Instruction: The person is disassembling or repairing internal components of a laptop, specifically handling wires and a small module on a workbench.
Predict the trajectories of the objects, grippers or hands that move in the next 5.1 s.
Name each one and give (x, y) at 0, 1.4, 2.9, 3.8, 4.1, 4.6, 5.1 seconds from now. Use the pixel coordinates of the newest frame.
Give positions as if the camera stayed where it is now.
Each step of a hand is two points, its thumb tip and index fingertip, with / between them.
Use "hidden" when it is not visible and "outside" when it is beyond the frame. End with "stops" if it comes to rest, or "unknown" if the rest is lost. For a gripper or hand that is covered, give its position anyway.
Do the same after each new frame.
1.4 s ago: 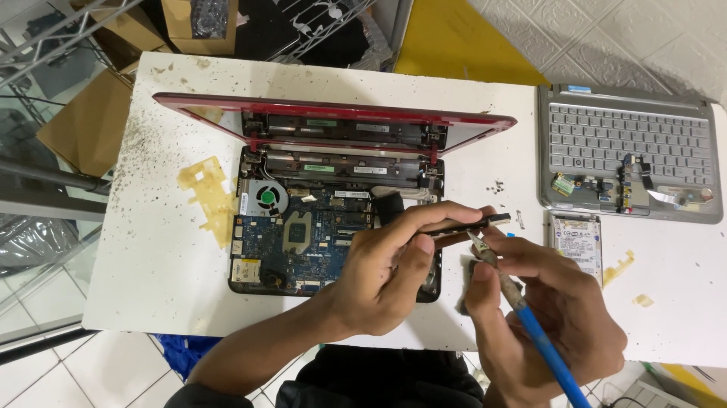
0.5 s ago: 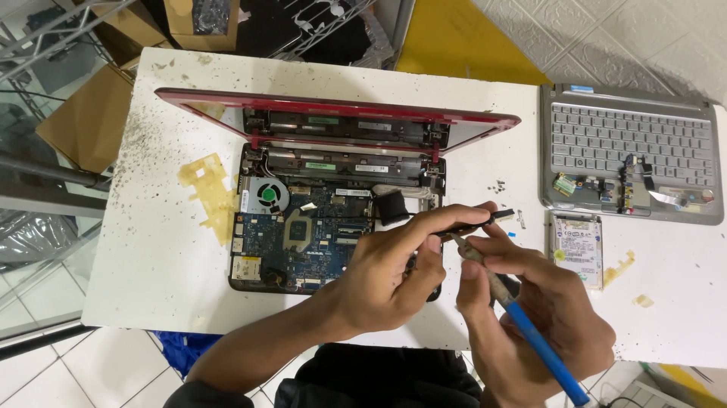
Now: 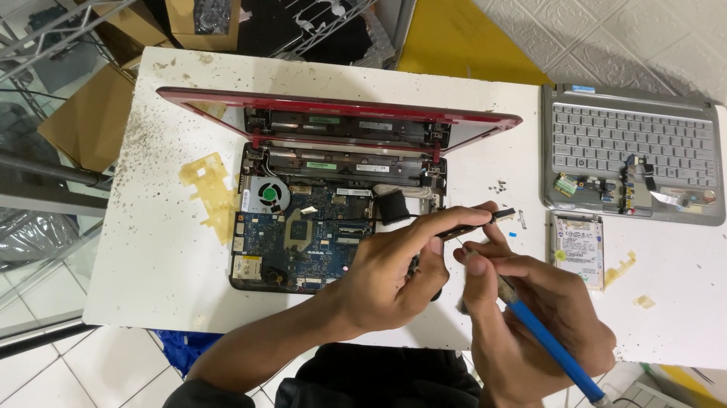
blue-handled craft knife: (532, 324) (526, 323) (533, 331) (641, 310) (591, 301) (603, 297) (626, 329)
thin black strip module with cable: (468, 227) (470, 227) (473, 230) (471, 237) (476, 246) (502, 249) (502, 242)
left hand: (441, 245)/(476, 209) (448, 256)/(483, 217) (447, 256)/(489, 218) (451, 251)/(467, 212) (450, 259)/(467, 226) (462, 265)/(463, 225) (453, 259)/(467, 271)
right hand: (474, 244)/(471, 258) (467, 256)/(491, 254) (470, 262)/(493, 260) (725, 341)/(589, 239) (584, 251)/(558, 234) (556, 239)/(576, 244) (691, 329)/(636, 232)

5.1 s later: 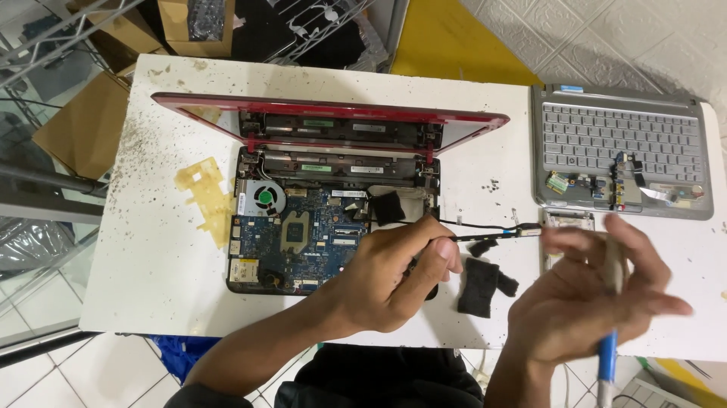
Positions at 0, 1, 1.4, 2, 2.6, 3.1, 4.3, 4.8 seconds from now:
blue-handled craft knife: (610, 317) (521, 340) (516, 338) (534, 334) (537, 333) (535, 331) (533, 333) (518, 336)
left hand: (441, 252)/(455, 265) (447, 258)/(451, 259) (443, 257)/(449, 263) (451, 261)/(456, 260) (452, 261)/(459, 263) (451, 259)/(460, 255) stops
right hand: (670, 315)/(619, 224) (477, 288)/(500, 277) (465, 276)/(491, 268) (479, 269)/(493, 275) (483, 267)/(501, 281) (481, 265)/(497, 280) (486, 266)/(496, 278) (471, 266)/(491, 279)

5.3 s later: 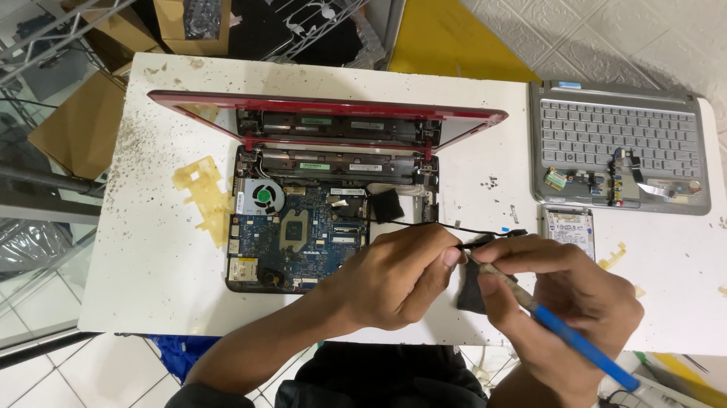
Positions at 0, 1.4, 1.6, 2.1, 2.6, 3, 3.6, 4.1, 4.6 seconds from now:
blue-handled craft knife: (553, 323) (598, 287) (600, 282) (535, 351) (516, 334) (509, 332) (518, 318) (518, 323) (526, 321)
thin black strip module with cable: (477, 244) (489, 244) (485, 250) (475, 240) (472, 239) (468, 238) (463, 230) (468, 234) (470, 236)
left hand: (448, 260)/(446, 266) (450, 255)/(459, 269) (449, 260)/(454, 278) (441, 255)/(435, 269) (441, 253)/(433, 270) (437, 252)/(430, 267) (439, 246)/(425, 266) (442, 249)/(427, 266) (444, 252)/(429, 268)
right hand: (480, 272)/(498, 268) (530, 237)/(556, 239) (553, 239)/(562, 217) (489, 301)/(502, 287) (451, 272)/(476, 261) (446, 268)/(468, 258) (450, 264)/(470, 248) (448, 265)/(466, 252) (451, 272)/(468, 254)

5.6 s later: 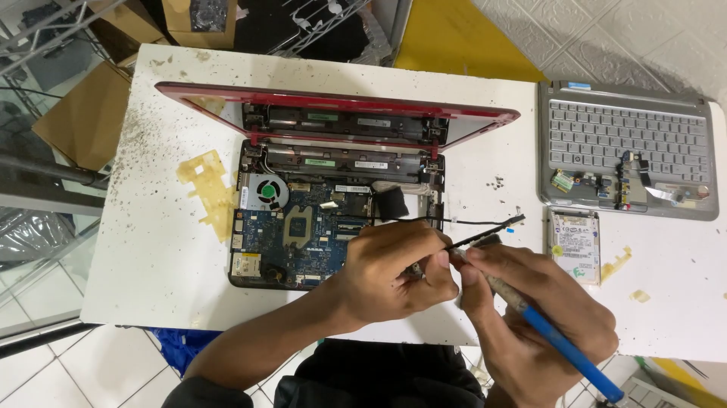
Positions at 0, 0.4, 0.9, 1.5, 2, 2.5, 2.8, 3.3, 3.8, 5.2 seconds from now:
blue-handled craft knife: (538, 323) (538, 323) (537, 327) (564, 339) (676, 328) (627, 324) (609, 344) (613, 354) (612, 346) (539, 369)
thin black strip module with cable: (471, 238) (469, 239) (472, 240) (472, 243) (481, 260) (490, 273) (492, 296) (501, 309) (496, 312) (454, 276)
left hand: (447, 254)/(436, 267) (446, 255)/(432, 276) (452, 256)/(437, 269) (438, 253)/(435, 273) (437, 269)/(452, 285) (443, 279)/(457, 292) (444, 297)/(462, 314) (450, 313)/(466, 322) (450, 322)/(467, 330) (454, 297)/(436, 296)
right hand: (460, 262)/(471, 255) (459, 264)/(471, 262) (452, 266)/(466, 261) (481, 277)/(493, 271) (653, 275)/(661, 268) (587, 294)/(620, 268) (544, 301)/(575, 308) (543, 311)/(584, 320) (556, 313)/(581, 313) (471, 325)/(474, 306)

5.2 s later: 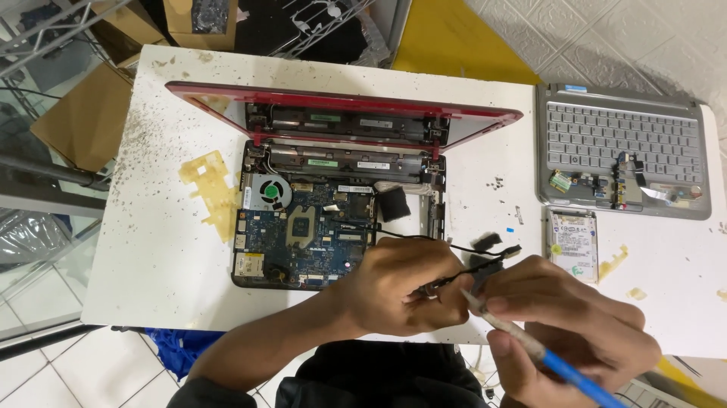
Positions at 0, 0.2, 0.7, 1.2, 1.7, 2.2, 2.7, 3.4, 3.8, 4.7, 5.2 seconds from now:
blue-handled craft knife: (554, 362) (553, 347) (550, 349) (536, 363) (545, 350) (564, 336) (569, 339) (565, 339) (564, 341) (638, 316) (706, 288)
thin black strip module with cable: (465, 273) (471, 277) (474, 276) (466, 271) (473, 268) (477, 275) (473, 274) (468, 276) (468, 278) (493, 283) (526, 283)
left hand: (466, 294)/(447, 294) (475, 308)/(453, 297) (468, 306)/(452, 296) (467, 295)/(448, 294) (466, 287)/(448, 296) (465, 300)/(471, 285) (471, 300)/(455, 296) (464, 293)/(459, 295) (464, 298)/(457, 295) (476, 293)/(462, 313) (519, 294)/(500, 296)
right hand: (487, 320)/(487, 302) (481, 316)/(478, 300) (475, 302)/(476, 298) (461, 315)/(464, 299) (476, 302)/(473, 297) (478, 305)/(479, 292) (484, 299)/(482, 291) (479, 299)/(478, 285) (478, 300)/(479, 290) (607, 284)/(599, 268) (713, 284)/outside

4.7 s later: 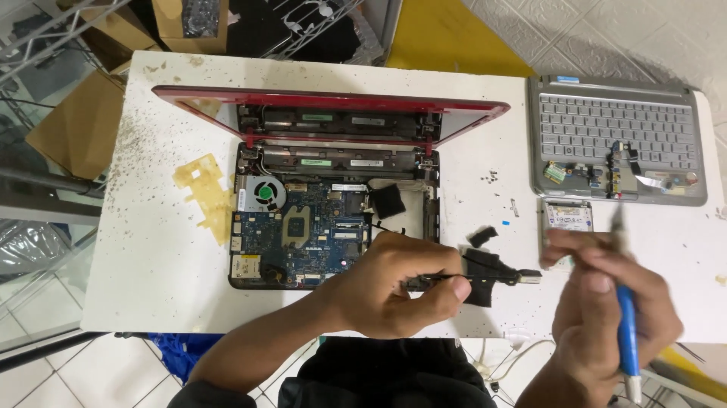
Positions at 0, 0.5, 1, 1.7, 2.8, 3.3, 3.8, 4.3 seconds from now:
blue-handled craft knife: (625, 306) (697, 276) outside outside outside outside outside (553, 282)
thin black strip module with cable: (477, 278) (513, 277) (539, 269) (715, 277) outside (715, 234) (699, 226) (699, 226)
left hand: (461, 288)/(449, 308) (505, 288)/(487, 290) (520, 281)/(529, 269) (551, 295)/(571, 274) (533, 287)/(550, 275) (532, 286)/(544, 276) (489, 244)/(504, 236) (467, 211)/(479, 211)
right hand: (594, 275)/(585, 259) (705, 272)/(719, 266) outside/(702, 303) (708, 289)/(716, 288) outside outside/(724, 233) outside (560, 273)/(552, 244)

